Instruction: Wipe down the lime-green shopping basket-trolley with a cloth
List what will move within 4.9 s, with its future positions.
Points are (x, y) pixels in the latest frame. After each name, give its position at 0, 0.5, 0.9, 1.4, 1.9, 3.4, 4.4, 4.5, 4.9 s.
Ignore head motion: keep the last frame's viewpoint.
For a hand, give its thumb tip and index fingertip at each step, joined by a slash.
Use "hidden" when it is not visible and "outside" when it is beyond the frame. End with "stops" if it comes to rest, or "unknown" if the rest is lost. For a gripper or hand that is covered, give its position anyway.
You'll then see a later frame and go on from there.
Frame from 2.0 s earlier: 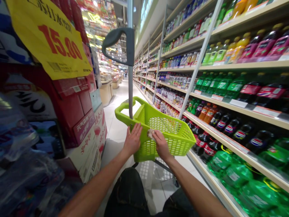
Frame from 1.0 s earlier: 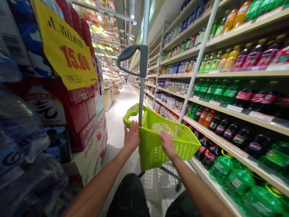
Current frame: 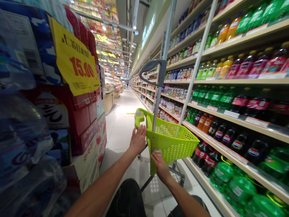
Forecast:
lime-green shopping basket-trolley: (167, 140) (167, 140) (166, 143) (168, 143) (166, 141) (166, 139) (169, 147) (168, 147) (166, 147)
small whitish cloth: (157, 153) (155, 112) (153, 122) (156, 125) (157, 125) (164, 139) (180, 141) (181, 143) (170, 132)
left hand: (143, 138)/(147, 129) (144, 140)/(148, 129) (145, 141)/(149, 130) (146, 143)/(151, 131) (147, 144)/(150, 130) (161, 143)/(159, 135) (183, 140)/(182, 132) (183, 145)/(183, 139) (165, 131)/(165, 131)
right hand: (156, 158)/(150, 152) (156, 120)/(148, 116) (157, 128)/(150, 127) (159, 132)/(151, 129) (159, 132)/(152, 128) (170, 146)/(164, 135) (183, 128)/(179, 121) unknown

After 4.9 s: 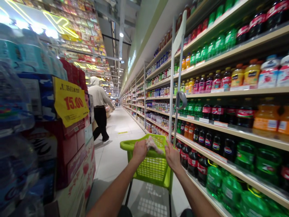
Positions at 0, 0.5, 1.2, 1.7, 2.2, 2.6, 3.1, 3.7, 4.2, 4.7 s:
small whitish cloth: (153, 145) (146, 145) (159, 148) (162, 152) (163, 154) (155, 149) (156, 149) (133, 147) (145, 149) (150, 147)
left hand: (148, 145)/(149, 145) (145, 146)/(147, 146) (155, 152)/(160, 148) (160, 153)/(163, 151) (158, 153)/(161, 150) (151, 151)/(155, 149) (152, 153)/(156, 150) (132, 149)/(136, 145) (141, 152)/(145, 147) (147, 150)/(151, 147)
right hand: (167, 146)/(166, 140) (167, 149)/(165, 142) (172, 149)/(170, 143) (173, 148)/(170, 143) (168, 148)/(165, 143) (160, 147)/(157, 141) (163, 150)/(160, 144) (159, 155)/(156, 149) (159, 156)/(157, 150) (161, 155)/(160, 148)

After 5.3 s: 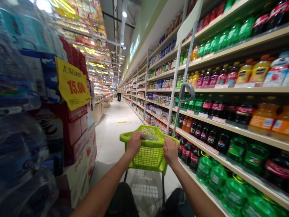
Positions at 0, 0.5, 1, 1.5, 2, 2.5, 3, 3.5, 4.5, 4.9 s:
small whitish cloth: (143, 136) (140, 134) (137, 135) (129, 133) (129, 133) (151, 137) (152, 137) (150, 137) (149, 141) (156, 142)
left hand: (143, 137)/(147, 133) (140, 137)/(143, 133) (136, 138)/(139, 133) (129, 135)/(132, 131) (129, 135)/(133, 131) (146, 140)/(150, 136) (148, 140)/(151, 136) (145, 141)/(149, 136) (144, 144)/(147, 140) (152, 144)/(155, 140)
right hand: (165, 143)/(163, 138) (165, 143)/(163, 138) (164, 144)/(163, 138) (157, 142)/(156, 137) (158, 143)/(156, 137) (159, 144)/(157, 137) (161, 144)/(160, 137) (164, 144)/(162, 137) (163, 146)/(161, 139) (163, 145)/(161, 139)

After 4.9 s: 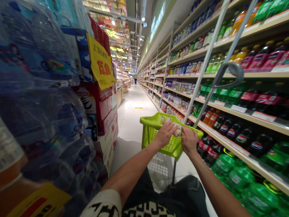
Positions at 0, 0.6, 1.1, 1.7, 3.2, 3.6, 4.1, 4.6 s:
small whitish cloth: (175, 129) (169, 124) (174, 123) (172, 127) (194, 125) (167, 125) stops
left hand: (171, 131)/(174, 127) (165, 127)/(169, 123) (170, 123)/(174, 121) (168, 125)/(170, 123) (162, 128)/(161, 121) (163, 129)/(162, 122) (164, 130)/(162, 122) (159, 129)/(157, 125)
right hand: (183, 133)/(180, 127) (184, 133)/(181, 126) (184, 132)/(182, 126) (185, 133)/(182, 126) (197, 129)/(192, 125) (173, 133)/(168, 127) (173, 131)/(168, 124) (172, 129)/(167, 123)

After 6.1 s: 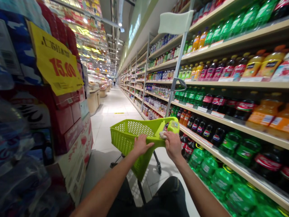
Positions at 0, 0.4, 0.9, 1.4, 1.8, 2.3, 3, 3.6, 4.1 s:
lime-green shopping basket-trolley: (141, 142) (142, 141) (142, 140) (143, 140) (144, 140) (145, 139) (148, 140) stops
small whitish cloth: (163, 135) (168, 132) (174, 134) (171, 134) (169, 131) (154, 137) (125, 145) (114, 142) (125, 146)
left hand: (152, 142)/(147, 135) (146, 143)/(145, 135) (147, 146)/(148, 136) (148, 147)/(150, 136) (139, 147)/(139, 136) (134, 149)/(135, 138) (109, 149)/(113, 138) (107, 151)/(113, 140) (114, 149)/(120, 139)
right hand: (168, 138)/(164, 133) (167, 137)/(164, 132) (173, 144)/(169, 138) (171, 144)/(167, 138) (168, 144)/(164, 138) (157, 148)/(152, 143) (127, 153)/(121, 150) (115, 152)/(111, 149) (126, 153)/(123, 150)

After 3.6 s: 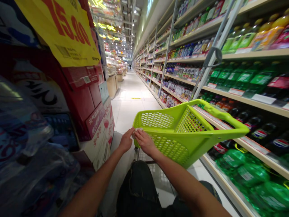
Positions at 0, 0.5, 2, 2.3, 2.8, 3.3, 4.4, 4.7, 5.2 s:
small whitish cloth: (137, 132) (149, 138) (174, 137) (179, 142) (190, 144) (211, 135) (208, 127) (179, 130) (185, 133)
left hand: (129, 140)/(136, 129) (137, 140)/(143, 130) (159, 141)/(165, 130) (164, 142)/(170, 131) (172, 142)/(178, 131) (174, 142)/(179, 129) (175, 145)/(178, 132) (177, 141)/(177, 128) (180, 132)/(180, 129)
right hand: (138, 143)/(134, 139) (150, 146)/(146, 142) (178, 146)/(172, 140) (184, 147)/(177, 141) (194, 150)/(188, 144) (218, 146)/(213, 137) (206, 128)/(203, 128) (184, 133)/(179, 125) (190, 124)/(191, 118)

